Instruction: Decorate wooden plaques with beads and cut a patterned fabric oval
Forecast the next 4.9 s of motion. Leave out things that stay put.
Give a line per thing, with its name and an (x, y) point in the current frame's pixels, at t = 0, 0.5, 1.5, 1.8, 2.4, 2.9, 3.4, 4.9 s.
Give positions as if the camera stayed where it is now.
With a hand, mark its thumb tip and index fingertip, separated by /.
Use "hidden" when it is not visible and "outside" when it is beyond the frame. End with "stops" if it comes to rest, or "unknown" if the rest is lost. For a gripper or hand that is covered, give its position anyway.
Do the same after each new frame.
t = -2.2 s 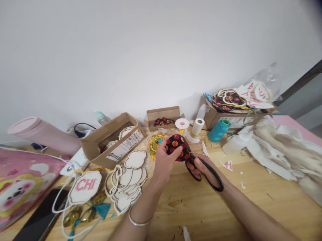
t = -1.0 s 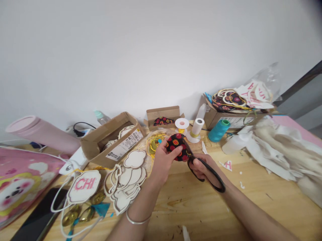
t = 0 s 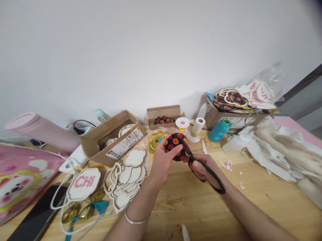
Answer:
left hand: (183, 144)/(178, 137) (183, 144)/(178, 138) (184, 145)/(181, 141) (183, 146)/(181, 142) (184, 147)/(183, 146) (184, 148)/(183, 146) (184, 149)/(182, 147) (179, 146)/(179, 145)
right hand: (193, 161)/(185, 165) (193, 163)/(184, 165) (196, 164)/(186, 166) (195, 163)/(188, 168) (193, 164)/(185, 167) (194, 164)/(186, 167) (192, 166)/(191, 171) (193, 166)/(183, 167)

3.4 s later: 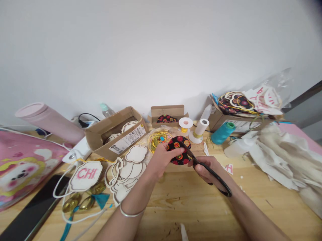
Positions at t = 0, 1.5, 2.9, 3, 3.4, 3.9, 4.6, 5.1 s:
right hand: (194, 165)/(192, 171) (196, 165)/(184, 166) (195, 162)/(185, 165) (195, 163)/(185, 165) (195, 165)/(186, 167) (194, 167)/(189, 170) (194, 167)/(191, 173) (193, 168)/(193, 175)

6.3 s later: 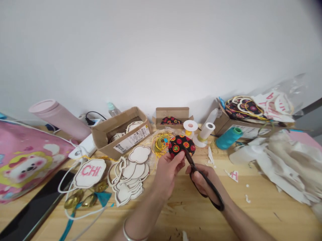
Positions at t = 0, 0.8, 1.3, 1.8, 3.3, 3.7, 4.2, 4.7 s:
black floral patterned fabric oval: (182, 145) (185, 145) (189, 145) (190, 146) stops
large black scissors: (197, 172) (200, 170) (202, 169) (202, 169) (205, 171) stops
left hand: (187, 150)/(186, 154) (190, 149)/(189, 154) (193, 149)/(192, 153) (194, 150)/(193, 154) (193, 152)/(191, 156) (194, 152)/(192, 155) (195, 153)/(192, 155) (194, 154)/(191, 158)
right hand: (193, 170)/(187, 175) (199, 169)/(188, 170) (200, 168)/(190, 169) (201, 167)/(190, 168) (202, 171)/(197, 174) (205, 171)/(193, 172) (205, 170)/(193, 171) (205, 172)/(195, 174)

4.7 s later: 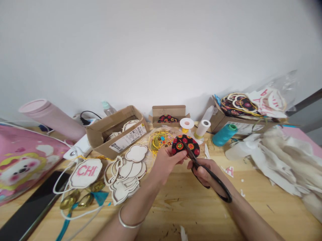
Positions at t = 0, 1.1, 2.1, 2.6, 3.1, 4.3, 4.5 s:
large black scissors: (200, 167) (202, 169) (192, 168) (194, 169) (197, 169) stops
left hand: (189, 152)/(186, 155) (187, 155)/(183, 161) (183, 148)/(184, 149) (184, 151)/(184, 154) (186, 151)/(187, 152) (186, 155)/(183, 158) (185, 150)/(185, 153)
right hand: (199, 168)/(191, 171) (196, 172)/(196, 178) (187, 167)/(185, 172) (194, 171)/(183, 171) (194, 169)/(185, 170) (195, 170)/(191, 176) (194, 170)/(186, 172)

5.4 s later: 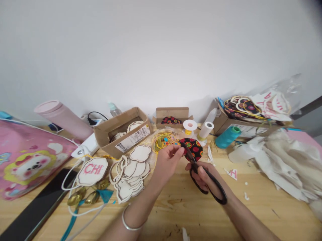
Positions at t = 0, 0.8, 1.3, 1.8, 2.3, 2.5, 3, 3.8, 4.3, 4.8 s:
left hand: (186, 147)/(186, 151) (189, 149)/(189, 153) (188, 149)/(191, 153) (188, 150)/(190, 155) (191, 152)/(191, 156) (191, 152)/(191, 156) (190, 153)/(191, 158) (189, 152)/(189, 158) (188, 153)/(186, 159) (186, 152)/(185, 158)
right hand: (197, 167)/(187, 170) (200, 167)/(187, 166) (199, 167)/(189, 168) (199, 169)/(191, 170) (200, 169)/(190, 170) (200, 169)/(191, 170) (200, 170)/(193, 171) (198, 171)/(194, 174) (198, 170)/(197, 176) (198, 170)/(196, 176)

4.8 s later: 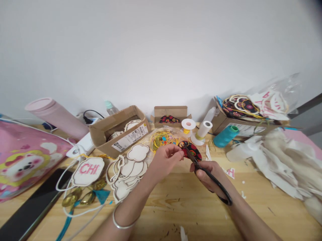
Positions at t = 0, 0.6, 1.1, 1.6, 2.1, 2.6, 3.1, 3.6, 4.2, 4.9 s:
left hand: (184, 151)/(184, 157) (184, 152)/(182, 157) (181, 151)/(181, 156) (181, 150)/(179, 154) (181, 149)/(179, 153) (182, 149)/(182, 152) (188, 148)/(186, 152) (190, 150)/(188, 153) (193, 151)/(191, 154) (192, 151)/(190, 155)
right hand: (196, 170)/(194, 176) (195, 171)/(195, 178) (195, 170)/(197, 178) (194, 169)/(198, 177) (196, 167)/(194, 175) (198, 172)/(191, 175) (195, 171)/(190, 173) (203, 171)/(191, 170) (204, 169)/(192, 169) (202, 168)/(193, 170)

